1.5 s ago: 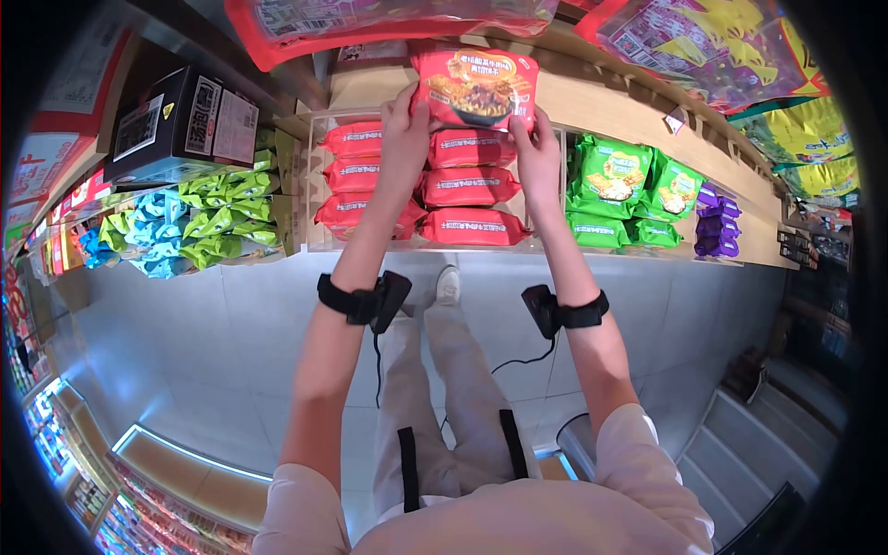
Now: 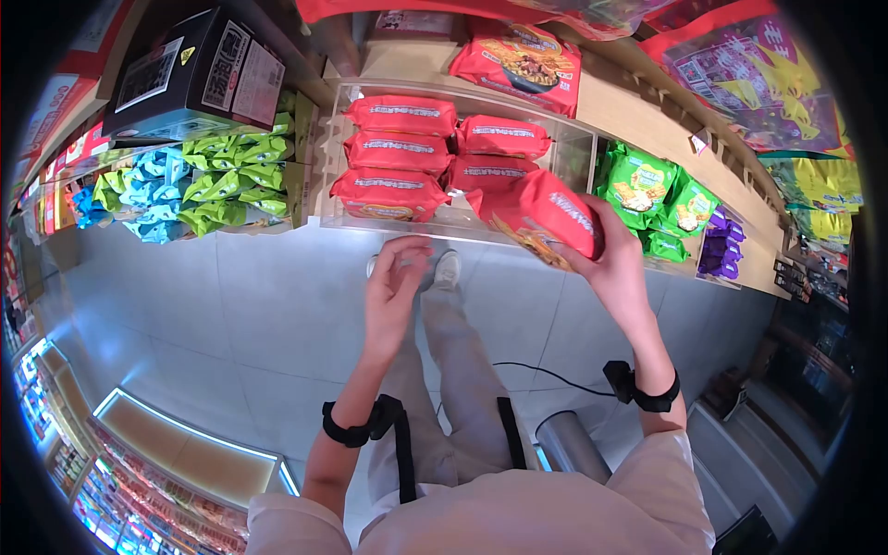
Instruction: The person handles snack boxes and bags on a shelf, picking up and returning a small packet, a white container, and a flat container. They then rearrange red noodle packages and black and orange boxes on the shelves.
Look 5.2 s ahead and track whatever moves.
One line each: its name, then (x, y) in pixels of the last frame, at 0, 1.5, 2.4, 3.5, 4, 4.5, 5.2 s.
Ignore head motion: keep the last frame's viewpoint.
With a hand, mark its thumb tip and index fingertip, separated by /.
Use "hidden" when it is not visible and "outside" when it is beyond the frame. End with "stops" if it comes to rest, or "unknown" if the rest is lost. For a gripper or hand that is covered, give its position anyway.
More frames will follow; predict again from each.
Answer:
red noodle package: (538, 216) (626, 102) (556, 68) stops
red noodle package: (486, 173) (486, 173) (486, 173) (565, 176) (652, 129) (640, 113) (645, 109)
left hand: (421, 258)/(425, 240) (484, 228)/(481, 206) (441, 214)/(443, 202) (464, 209)/(464, 204) stops
right hand: (557, 247)/(578, 205) (656, 110)/(641, 111) (622, 84)/(642, 83) (595, 191)/(609, 158) (680, 127)/(676, 128) (667, 107)/(672, 119) (520, 163)/(527, 136)

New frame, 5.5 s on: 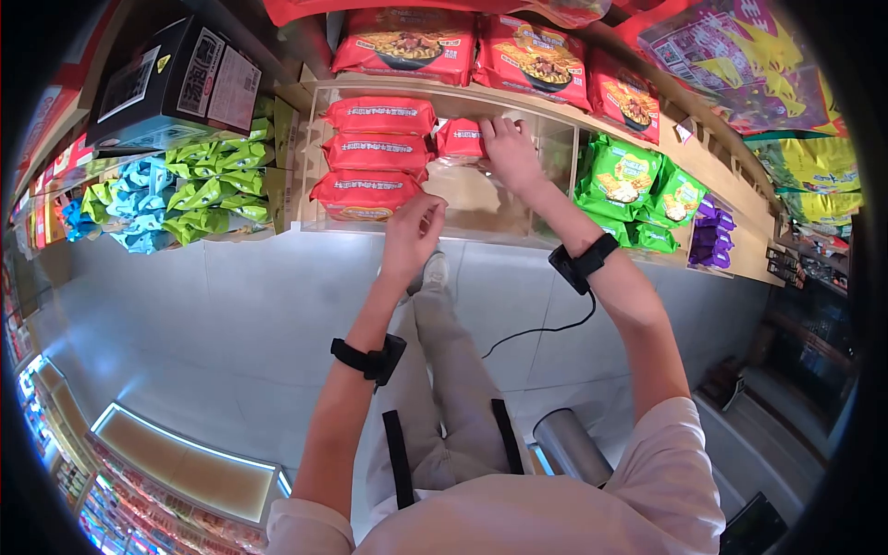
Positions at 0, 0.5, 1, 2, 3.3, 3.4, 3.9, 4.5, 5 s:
red noodle package: (472, 140) (536, 210) (637, 201) (676, 128) (684, 136) stops
red noodle package: (366, 191) (366, 191) (366, 191) (366, 191) (366, 191) (360, 194) (442, 188) (512, 195) (422, 46)
left hand: (442, 211)/(441, 207) (475, 221)/(448, 181) (607, 204)/(589, 184) (604, 223)/(604, 214) (343, 292)/(352, 284) (335, 298)/(344, 290) (373, 283)/(378, 272) (470, 220)/(464, 195) (370, 43)/(387, 46)
right hand: (483, 161)/(484, 121) (563, 223)/(572, 180) (685, 208)/(667, 189) (695, 140)/(688, 146) (386, 219)/(383, 176) (383, 220)/(381, 176) (467, 201)/(473, 162) (593, 189)/(579, 159) (476, 66)/(476, 54)

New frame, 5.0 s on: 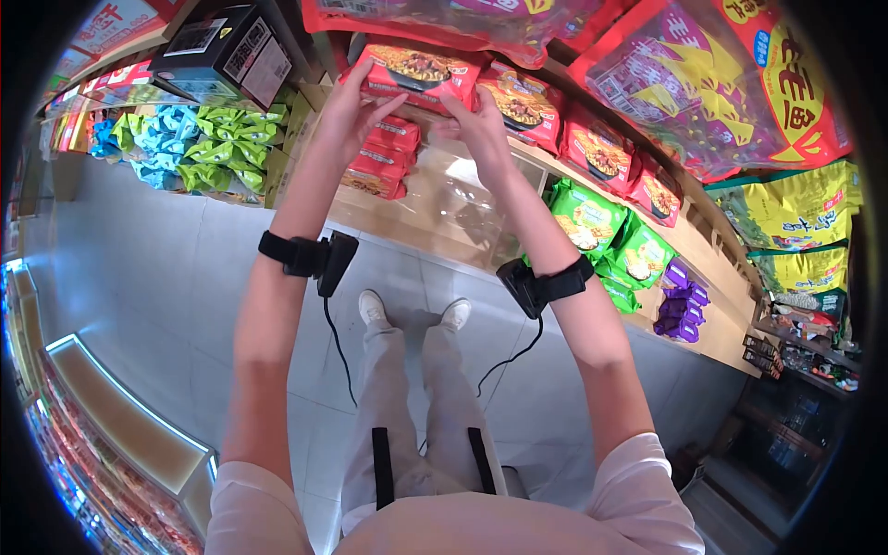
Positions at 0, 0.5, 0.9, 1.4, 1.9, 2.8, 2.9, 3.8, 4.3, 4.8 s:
red noodle package: (375, 171) (375, 171) (359, 164) (364, 174) (469, 172) (523, 102) stops
red noodle package: (390, 135) (390, 135) (390, 135) (390, 135) (390, 135) (390, 135) (390, 135) (390, 135) (365, 131) (424, 177)
left hand: (369, 60)/(385, 66) (348, 97)/(346, 89) (360, 271)/(370, 267) (339, 238)/(351, 235) (369, 227)/(381, 223) (429, 224)/(438, 223) (424, 225)/(433, 223) (403, 233)/(412, 231) (378, 246)/(386, 245) (389, 231)/(384, 212)
right hand: (446, 92)/(455, 86) (427, 97)/(457, 94) (368, 192)/(374, 161) (379, 196)/(390, 165) (514, 167)/(520, 161) (581, 85)/(594, 86) (586, 86)/(600, 86) (502, 128)/(536, 106) (392, 147)/(401, 128) (438, 169)/(461, 150)

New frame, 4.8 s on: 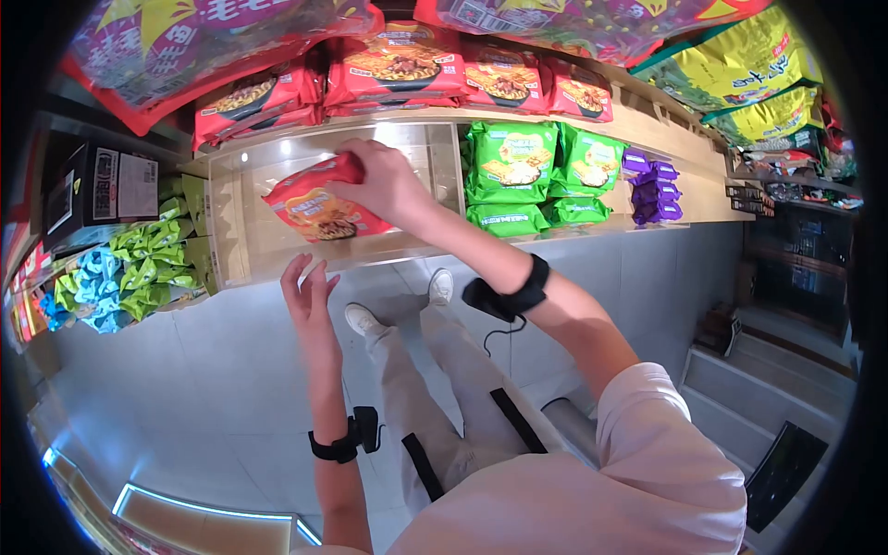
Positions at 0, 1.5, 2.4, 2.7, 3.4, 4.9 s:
red noodle package: (253, 97) (253, 97) (253, 97) (252, 104) (230, 156) (207, 202)
red noodle package: (326, 200) (518, 78) stops
left hand: (318, 274)/(305, 255) (405, 242)/(408, 233) (205, 131)/(227, 139) (212, 113)/(227, 121) (196, 199)/(205, 197) (248, 196)/(257, 189)
right hand: (332, 188)/(347, 155) (556, 63)/(553, 69) (516, 237)/(520, 220) (504, 265)/(507, 253) (439, 248)/(439, 241) (285, 174)/(297, 160)

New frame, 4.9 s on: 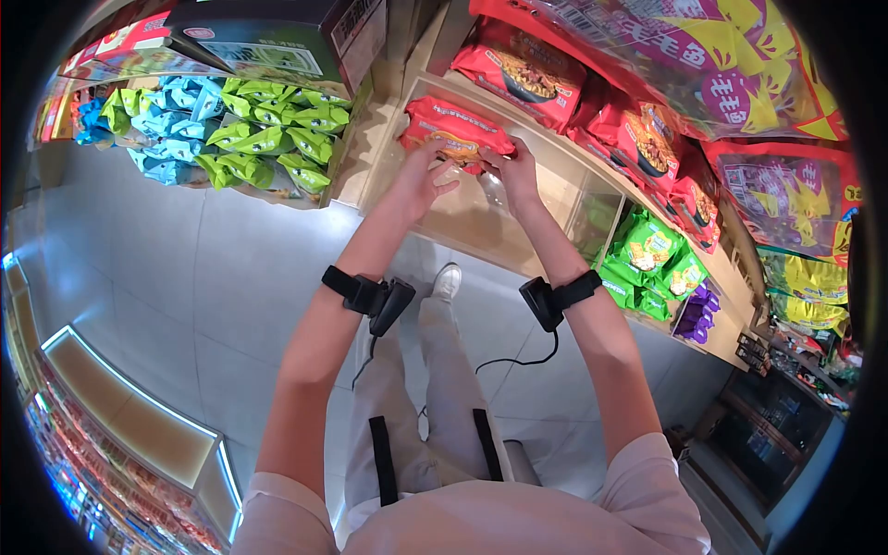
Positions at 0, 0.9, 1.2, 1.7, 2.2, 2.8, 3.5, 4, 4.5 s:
red noodle package: (522, 75) (522, 75) (522, 75) (523, 71) (522, 72) (513, 117) (461, 176) (448, 162) (449, 163)
left hand: (444, 141)/(442, 138) (451, 156)/(435, 153) (450, 170)/(446, 163) (434, 172)/(437, 167) (434, 165)/(437, 163) (419, 143)/(445, 147) (429, 194)/(407, 160) (434, 168)/(409, 151) (449, 178)/(407, 158)
right hand: (482, 144)/(493, 138) (525, 153)/(532, 152) (538, 98)/(505, 105) (557, 102)/(539, 111) (557, 94)/(537, 104) (557, 161)/(538, 155) (475, 213)/(480, 195) (458, 193)/(468, 184) (483, 207)/(496, 181)

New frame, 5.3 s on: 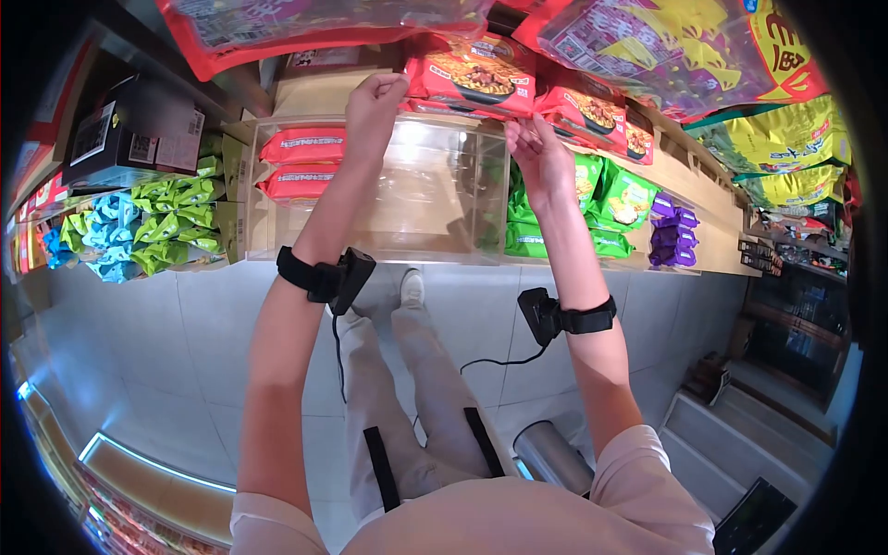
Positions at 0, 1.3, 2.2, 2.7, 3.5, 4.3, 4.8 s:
red noodle package: (465, 108) (465, 108) (465, 108) (465, 108) (465, 108) (439, 84) (417, 194)
red noodle package: (472, 72) (345, 214) (309, 222) stops
left hand: (403, 76)/(405, 79) (279, 233)/(279, 227) (277, 238)/(260, 214) (315, 237)/(302, 213) (342, 198)/(325, 174) (374, 94)/(369, 99) (361, 204)/(357, 203)
right hand: (540, 116)/(523, 118) (381, 227)/(383, 195) (341, 241)/(353, 224) (342, 240)/(354, 227) (378, 192)/(391, 176) (464, 238)/(456, 242) (456, 201)/(450, 195)

